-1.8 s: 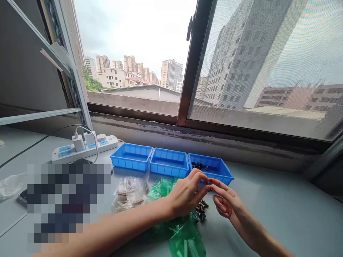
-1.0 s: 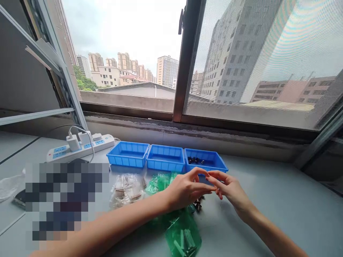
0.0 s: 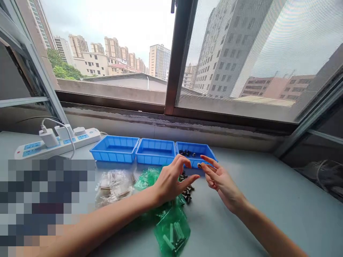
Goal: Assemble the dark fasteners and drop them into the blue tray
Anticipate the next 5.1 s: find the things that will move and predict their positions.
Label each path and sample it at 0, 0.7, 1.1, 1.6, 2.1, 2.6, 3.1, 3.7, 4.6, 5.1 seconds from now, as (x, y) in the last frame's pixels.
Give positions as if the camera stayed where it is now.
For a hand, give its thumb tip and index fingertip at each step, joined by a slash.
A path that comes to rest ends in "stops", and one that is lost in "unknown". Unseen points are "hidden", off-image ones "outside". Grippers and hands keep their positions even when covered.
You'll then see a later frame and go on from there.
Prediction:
left hand: (199, 176)/(191, 169) (192, 171)/(195, 169) (191, 171)/(193, 169) (196, 181)/(196, 181) (197, 182)/(190, 185) (195, 174)/(192, 180) (193, 174)/(190, 181) (195, 174)/(192, 178) (193, 179)/(194, 178) (193, 175)/(194, 173)
right hand: (201, 163)/(198, 158) (196, 170)/(190, 168) (196, 168)/(189, 171) (203, 162)/(201, 166) (201, 163)/(198, 159) (198, 173)/(195, 171) (196, 185)/(190, 185) (192, 178)/(194, 166) (194, 174)/(195, 164) (195, 171)/(195, 164)

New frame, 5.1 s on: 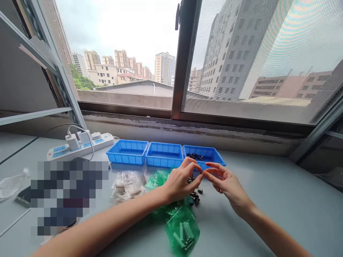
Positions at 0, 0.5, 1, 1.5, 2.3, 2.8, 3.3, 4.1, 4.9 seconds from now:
small dark fastener: (202, 173) (204, 177) (203, 172) (203, 174) (202, 174) (202, 171) (216, 161) hidden hidden
left hand: (201, 176)/(202, 174) (204, 183)/(201, 177) (199, 175)/(201, 171) (201, 178)/(202, 173) (201, 177)/(200, 173) (202, 174)/(200, 171) (198, 175)/(199, 174) (194, 173)/(196, 175) (198, 173)/(197, 178)
right hand: (202, 172)/(202, 166) (202, 171)/(200, 167) (203, 169)/(200, 167) (203, 171)/(204, 167) (202, 171)/(201, 168) (204, 172)/(199, 169) (216, 159)/(214, 159) (203, 189)/(201, 187) (196, 178)/(198, 172)

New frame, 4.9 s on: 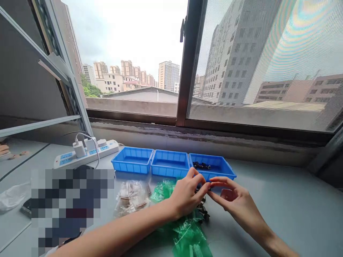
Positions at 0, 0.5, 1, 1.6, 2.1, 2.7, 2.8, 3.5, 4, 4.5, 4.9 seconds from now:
small dark fastener: (209, 186) (215, 184) (213, 183) (211, 182) (219, 181) (216, 178) (217, 178) hidden hidden hidden hidden
left hand: (208, 185)/(206, 189) (214, 193)/(212, 184) (210, 183)/(212, 182) (210, 183)/(209, 185) (213, 189)/(212, 193) (216, 199)/(209, 198) (217, 201)/(209, 198) (213, 192)/(211, 195) (204, 174)/(204, 184) (205, 177)/(206, 181) (205, 177)/(206, 181)
right hand: (206, 190)/(208, 183) (216, 180)/(213, 177) (215, 181)/(211, 179) (215, 181)/(207, 182) (216, 175)/(215, 179) (215, 177)/(212, 176) (216, 176)/(212, 176) (225, 173)/(215, 167) (204, 223)/(201, 208) (210, 198)/(205, 197) (210, 198)/(205, 199)

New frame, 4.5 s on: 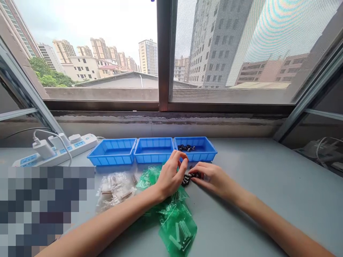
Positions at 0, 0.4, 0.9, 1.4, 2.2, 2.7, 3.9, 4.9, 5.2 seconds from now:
small dark fastener: hidden (192, 176) (192, 164) stops
left hand: (186, 159)/(187, 164) (187, 160)/(188, 163) (192, 164)/(189, 165) (190, 164)/(189, 162) (190, 165)/(191, 164) (191, 165)/(193, 164) (191, 166)/(191, 164) (191, 165)/(192, 166) (194, 170)/(193, 168)
right hand: (192, 178)/(188, 177) (193, 178)/(188, 179) (191, 166)/(189, 161) (194, 161)/(190, 159) (191, 164)/(188, 161) (193, 163)/(187, 161) (192, 164)/(188, 160) (191, 165)/(185, 161) (193, 161)/(188, 165)

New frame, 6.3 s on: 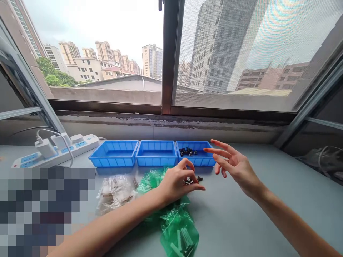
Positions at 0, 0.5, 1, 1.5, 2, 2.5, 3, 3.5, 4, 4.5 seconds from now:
small dark fastener: hidden (200, 177) (198, 170) (195, 170) (196, 170) (197, 170) (198, 170) (197, 169) (201, 163) (202, 160)
left hand: (205, 188)/(196, 186) (196, 171)/(194, 189) (197, 175)/(197, 170) (193, 171)/(195, 168) (195, 175)/(195, 169) (195, 172)/(197, 170) (198, 174)/(196, 174) (199, 175)/(196, 175) (195, 176)/(196, 175) (194, 175)/(196, 174)
right hand: (211, 154)/(207, 141) (202, 180)/(196, 181) (196, 168)/(196, 160) (193, 170)/(191, 165) (195, 170)/(194, 171) (195, 171)/(195, 170) (196, 169)/(195, 168) (196, 168)/(192, 171) (200, 161)/(198, 164) (202, 160)/(199, 159)

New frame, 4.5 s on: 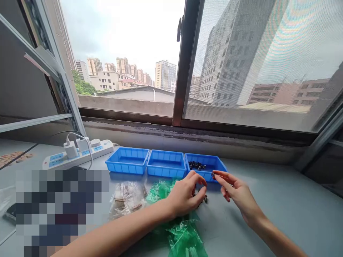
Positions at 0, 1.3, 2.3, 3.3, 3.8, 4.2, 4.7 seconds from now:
left hand: (205, 190)/(207, 189) (212, 207)/(204, 203) (200, 175)/(199, 182) (201, 177)/(201, 182) (202, 177)/(201, 182) (201, 177)/(201, 184) (201, 177)/(200, 185)
right hand: (214, 174)/(210, 173) (214, 174)/(211, 173) (200, 212)/(192, 193) (202, 199)/(196, 196) (197, 203)/(194, 205) (202, 203)/(199, 187) (204, 198)/(202, 194)

